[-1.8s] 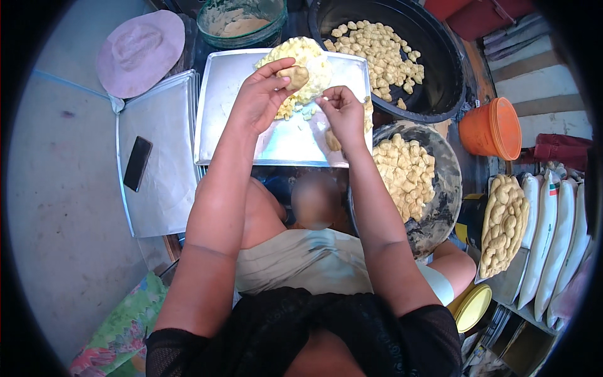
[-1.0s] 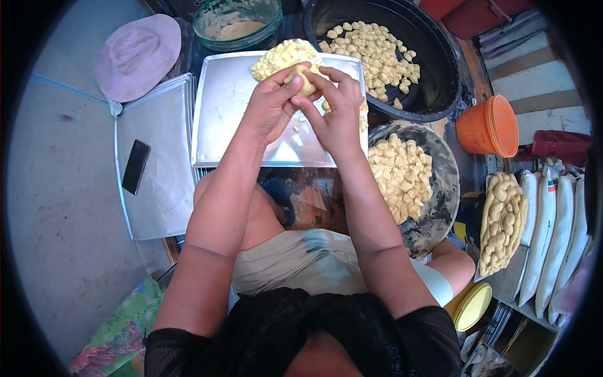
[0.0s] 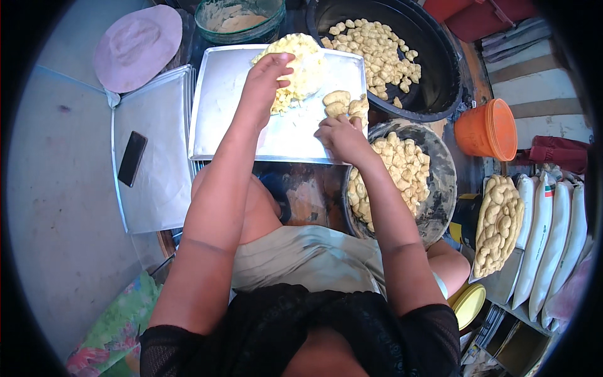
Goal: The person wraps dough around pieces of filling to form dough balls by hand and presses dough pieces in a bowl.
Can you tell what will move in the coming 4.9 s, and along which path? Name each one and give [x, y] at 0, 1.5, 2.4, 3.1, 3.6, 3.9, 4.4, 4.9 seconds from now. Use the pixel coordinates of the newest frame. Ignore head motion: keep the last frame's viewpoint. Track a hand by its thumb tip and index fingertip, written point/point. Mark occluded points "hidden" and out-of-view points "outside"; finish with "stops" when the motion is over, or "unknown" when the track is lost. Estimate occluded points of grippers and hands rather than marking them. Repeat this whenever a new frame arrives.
dough piece: [329, 135] [305, 99] [357, 106] hidden hidden hidden hidden hidden
dough piece: [336, 110] [336, 110] [336, 110] [331, 123] [279, 77] [294, 80] [303, 79] [319, 104]
left hand: [285, 54]/[293, 58] [307, 92]/[307, 55] [320, 72]/[330, 64] [311, 100]/[312, 103] [278, 71]/[283, 60] [293, 73]/[299, 67] [301, 67]/[309, 64] [308, 75]/[318, 59]
right hand: [328, 145]/[320, 128] [300, 113]/[305, 96] [359, 107]/[364, 89] [339, 120]/[340, 124] [304, 110]/[309, 105] [317, 77]/[321, 70] [301, 88]/[311, 72] [312, 104]/[333, 81]

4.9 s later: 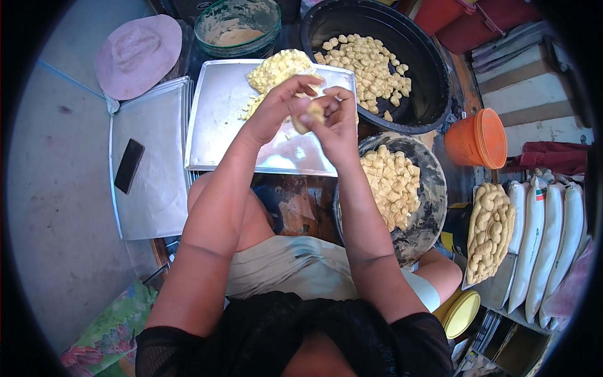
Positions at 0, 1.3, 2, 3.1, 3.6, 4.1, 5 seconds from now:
dough piece: hidden [326, 110] [289, 84] hidden hidden hidden hidden
dough piece: hidden hidden hidden [332, 113] [269, 82] [260, 78] [283, 91]
left hand: [300, 89]/[310, 73] [300, 91]/[303, 91] [282, 78]/[291, 75] [283, 70]/[293, 81] [276, 79]/[272, 74] [265, 75]/[263, 71] [284, 82]/[291, 77]
right hand: [304, 116]/[323, 94] [335, 108]/[336, 105] [305, 83]/[307, 77] [348, 105]/[354, 84] [292, 118]/[293, 112] [292, 125]/[292, 120] [285, 106]/[290, 87]

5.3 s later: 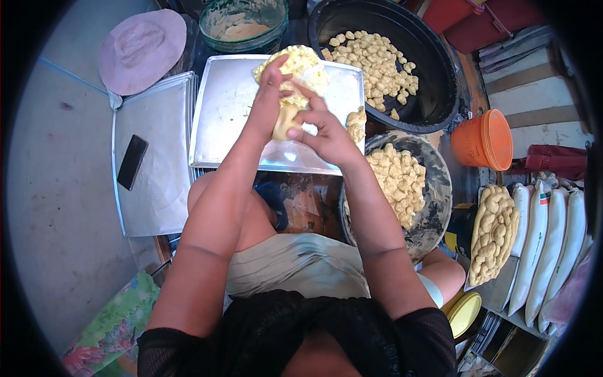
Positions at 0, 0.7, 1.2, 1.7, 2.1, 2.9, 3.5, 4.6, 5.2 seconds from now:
dough piece: [287, 120] [335, 112] hidden hidden hidden hidden hidden hidden hidden
dough piece: hidden hidden [342, 135] [278, 83] [283, 84] [321, 97] [401, 74] hidden hidden
dough piece: hidden hidden hidden [358, 118] [358, 118] [358, 118] [358, 118] [273, 81] [280, 80]
left hand: [269, 64]/[293, 60] [318, 104]/[325, 96] [286, 76]/[292, 74] [279, 77]/[285, 65] [277, 82]/[282, 69] [325, 110]/[326, 83] [279, 76]/[300, 62] [270, 81]/[276, 66] [275, 75]/[281, 71]
right hand: [288, 133]/[287, 124] [326, 122]/[335, 97] [351, 147]/[349, 126] [299, 119]/[304, 119] [312, 94]/[317, 96] [315, 91]/[329, 87] [381, 77]/[398, 62] [297, 123]/[298, 115] [296, 135]/[293, 128]

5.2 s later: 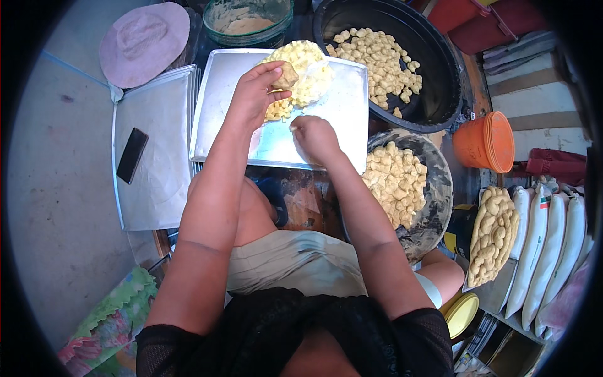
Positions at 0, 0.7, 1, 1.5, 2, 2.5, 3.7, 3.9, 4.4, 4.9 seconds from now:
dough piece: [284, 75] [315, 77] [306, 78] [331, 94] [331, 102] hidden hidden hidden hidden hidden
dough piece: [319, 154] [319, 154] [319, 154] [319, 154] [319, 154] [319, 154] [281, 74] [296, 75] [317, 71] [347, 106]
left hand: [279, 70]/[285, 66] [309, 78]/[315, 61] [301, 72]/[309, 64] [324, 101]/[334, 89] [332, 96]/[330, 94] [243, 50]/[268, 51] [279, 74]/[283, 64] [291, 75]/[297, 62] [309, 71]/[317, 61] [346, 118]/[353, 90]
right hand: [298, 131]/[296, 125] [334, 81]/[340, 72] [304, 94]/[313, 77] [331, 101]/[335, 88] [331, 99]/[334, 93] [380, 95]/[393, 79] [315, 80]/[322, 66] [305, 80]/[311, 70] [309, 87]/[319, 73] [334, 111]/[353, 89]

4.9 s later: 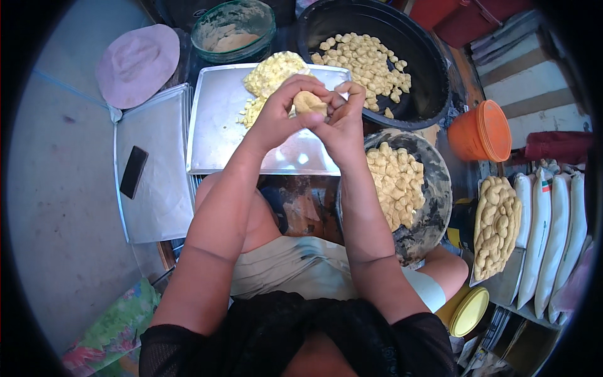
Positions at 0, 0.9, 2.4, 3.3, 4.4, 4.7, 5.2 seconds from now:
dough piece: [310, 105] [400, 205] hidden hidden hidden hidden hidden
dough piece: hidden hidden hidden hidden [371, 171] [379, 150] hidden
left hand: [320, 118]/[326, 91] [382, 207]/[388, 184] [406, 175]/[404, 167] [351, 189]/[357, 175] [363, 163]/[373, 146] [360, 177]/[364, 166] [362, 183]/[365, 163]
right hand: [309, 113]/[325, 91] [378, 190]/[390, 180] [374, 179]/[402, 152] [360, 198]/[378, 187] [371, 175]/[372, 169] [375, 156]/[384, 146] [374, 177]/[376, 164]

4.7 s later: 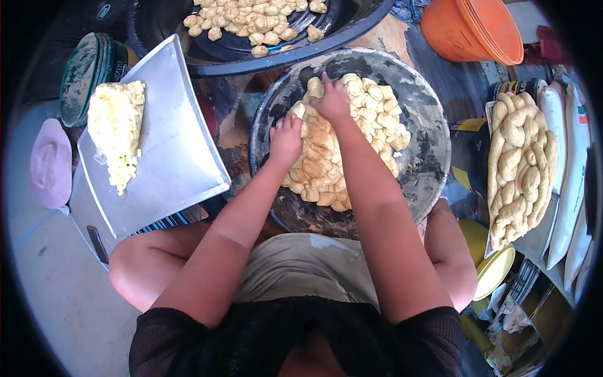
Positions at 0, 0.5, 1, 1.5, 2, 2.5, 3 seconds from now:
left hand: [299, 137]/[297, 121] [306, 142]/[303, 114] [319, 153]/[314, 128] [310, 159]/[300, 124] [303, 175]/[304, 135] [302, 178]/[310, 140] [301, 197]/[313, 155]
right hand: [312, 99]/[322, 79] [321, 128]/[317, 111] [326, 124]/[334, 102] [311, 155]/[317, 115] [316, 177]/[319, 136] [310, 185]/[319, 145] [313, 200]/[321, 158]

